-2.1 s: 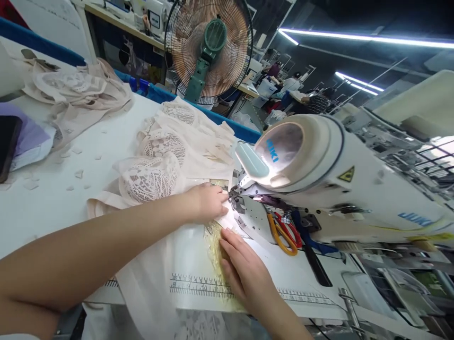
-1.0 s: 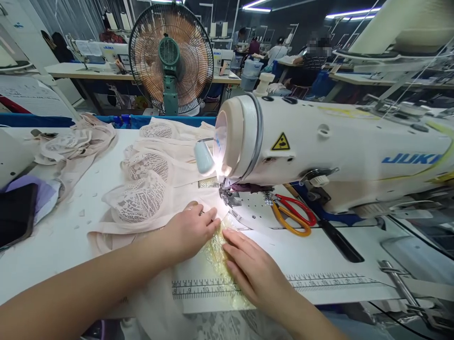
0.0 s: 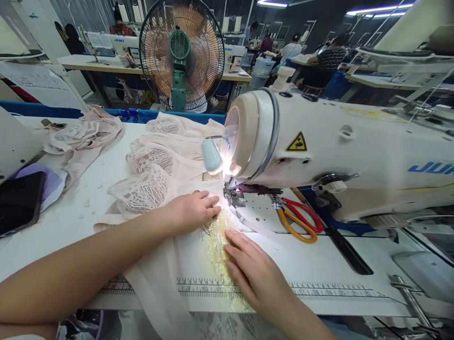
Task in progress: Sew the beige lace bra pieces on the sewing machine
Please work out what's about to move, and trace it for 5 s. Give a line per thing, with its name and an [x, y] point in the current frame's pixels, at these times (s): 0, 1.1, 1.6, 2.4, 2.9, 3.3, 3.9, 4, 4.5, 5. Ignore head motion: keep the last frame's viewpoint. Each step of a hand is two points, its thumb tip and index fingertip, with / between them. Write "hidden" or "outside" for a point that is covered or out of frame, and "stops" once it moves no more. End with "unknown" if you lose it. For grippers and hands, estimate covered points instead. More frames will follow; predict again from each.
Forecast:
beige lace bra piece: [150, 200] [155, 217] [130, 260] [163, 184] [157, 186] [153, 192] [153, 187] [154, 187] stops
left hand: [207, 213]/[218, 208] [122, 220]/[140, 205] [86, 222]/[92, 229] [214, 184]/[209, 185] [208, 222]/[216, 208] [217, 216]/[220, 204] [218, 219]/[223, 208] [217, 219]/[224, 207] [220, 214]/[222, 205] [224, 215]/[226, 204]
right hand: [234, 262]/[222, 250] [197, 304]/[178, 297] [254, 319]/outside [209, 232]/[205, 218] [210, 231]/[204, 219] [230, 250]/[221, 234] [232, 255]/[221, 242] [232, 252]/[222, 238] [235, 246]/[225, 232] [238, 245]/[227, 234]

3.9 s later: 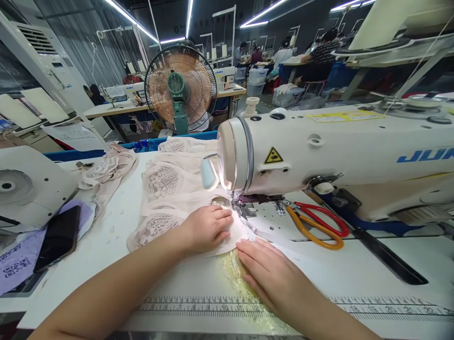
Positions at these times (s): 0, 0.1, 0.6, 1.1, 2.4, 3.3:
beige lace bra piece: [167, 208] [167, 208] [168, 205] [171, 206] [172, 202] [172, 198]
left hand: [230, 233]/[234, 221] [230, 233]/[235, 220] [232, 227]/[233, 218] [236, 228]/[237, 217] [236, 229]/[235, 222] [227, 219]/[236, 216]
right hand: [249, 270]/[236, 256] [248, 267]/[236, 253] [250, 260]/[239, 246] [253, 258]/[241, 247] stops

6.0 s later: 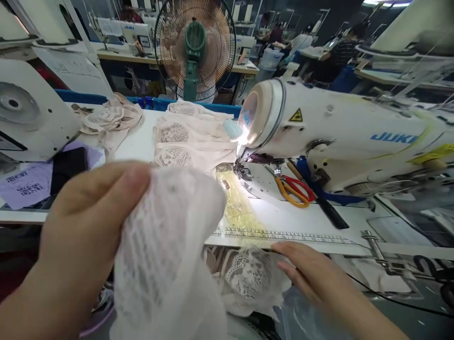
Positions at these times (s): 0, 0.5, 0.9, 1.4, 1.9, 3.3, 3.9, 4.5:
beige lace bra piece: [241, 231] [233, 174] [180, 188] [189, 192] [176, 189] [175, 185] [177, 181] [176, 180]
right hand: [283, 259]/[270, 251] [355, 178]/[283, 161] [249, 190]/[243, 184] [226, 203]/[223, 205] [237, 185]/[231, 188] [234, 195]/[222, 189] [242, 210]/[234, 205] [240, 210]/[232, 203]

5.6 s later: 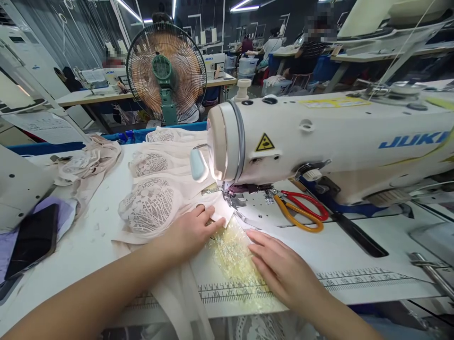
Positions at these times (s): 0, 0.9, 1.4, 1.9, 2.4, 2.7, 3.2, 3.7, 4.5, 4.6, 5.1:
beige lace bra piece: [155, 225] [156, 221] [155, 218] [162, 221] [169, 234] [172, 237] [170, 243] [163, 228] [156, 218] stops
left hand: [206, 225]/[220, 219] [210, 223]/[222, 218] [209, 221]/[222, 216] [204, 209]/[217, 206] [197, 204]/[211, 201] [197, 205]/[210, 200] [154, 230]/[165, 212] [169, 205]/[167, 208] [214, 223]/[220, 213] [214, 226]/[220, 213] [216, 216]/[220, 204]
right hand: [257, 256]/[245, 250] [258, 256]/[247, 250] [259, 258]/[247, 250] [259, 257]/[248, 250] [191, 320]/[186, 293] [224, 310]/[209, 308] [258, 318]/[232, 316] [239, 224]/[229, 227] [214, 255]/[205, 230] [219, 254]/[209, 231] [231, 251]/[220, 233]

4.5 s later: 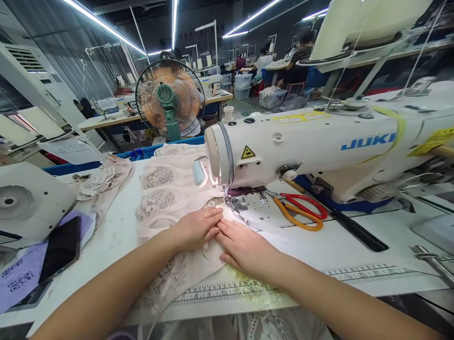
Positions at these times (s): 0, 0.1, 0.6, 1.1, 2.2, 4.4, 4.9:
beige lace bra piece: [167, 225] [166, 225] [167, 222] [167, 219] [166, 216] [168, 193] [168, 193]
beige lace bra piece: hidden hidden hidden hidden hidden outside [181, 262]
left hand: [219, 227]/[224, 218] [219, 229]/[225, 218] [221, 221]/[224, 210] [222, 220]/[224, 210] [218, 231]/[229, 226] outside [134, 243]/[166, 252]
right hand: [221, 257]/[212, 234] [226, 256]/[215, 234] [236, 253]/[226, 236] [237, 253]/[229, 236] [234, 246]/[228, 225] unknown

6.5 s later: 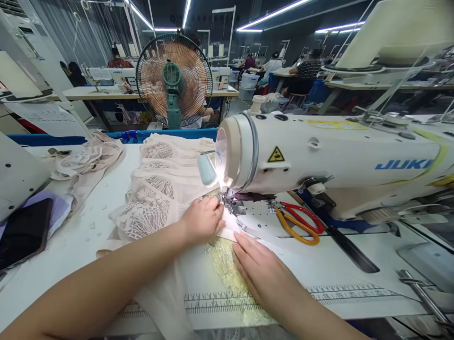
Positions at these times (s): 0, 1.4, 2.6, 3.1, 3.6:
beige lace bra piece: [152, 231] [157, 223] [171, 237] [159, 251] [170, 229]
left hand: [223, 221]/[222, 209] [216, 227]/[221, 222] [197, 213]/[204, 206] [140, 228]/[153, 220] unknown
right hand: [242, 260]/[232, 247] [238, 260]/[225, 250] [206, 304]/[196, 286] [245, 293]/[234, 307] [233, 234]/[233, 239]

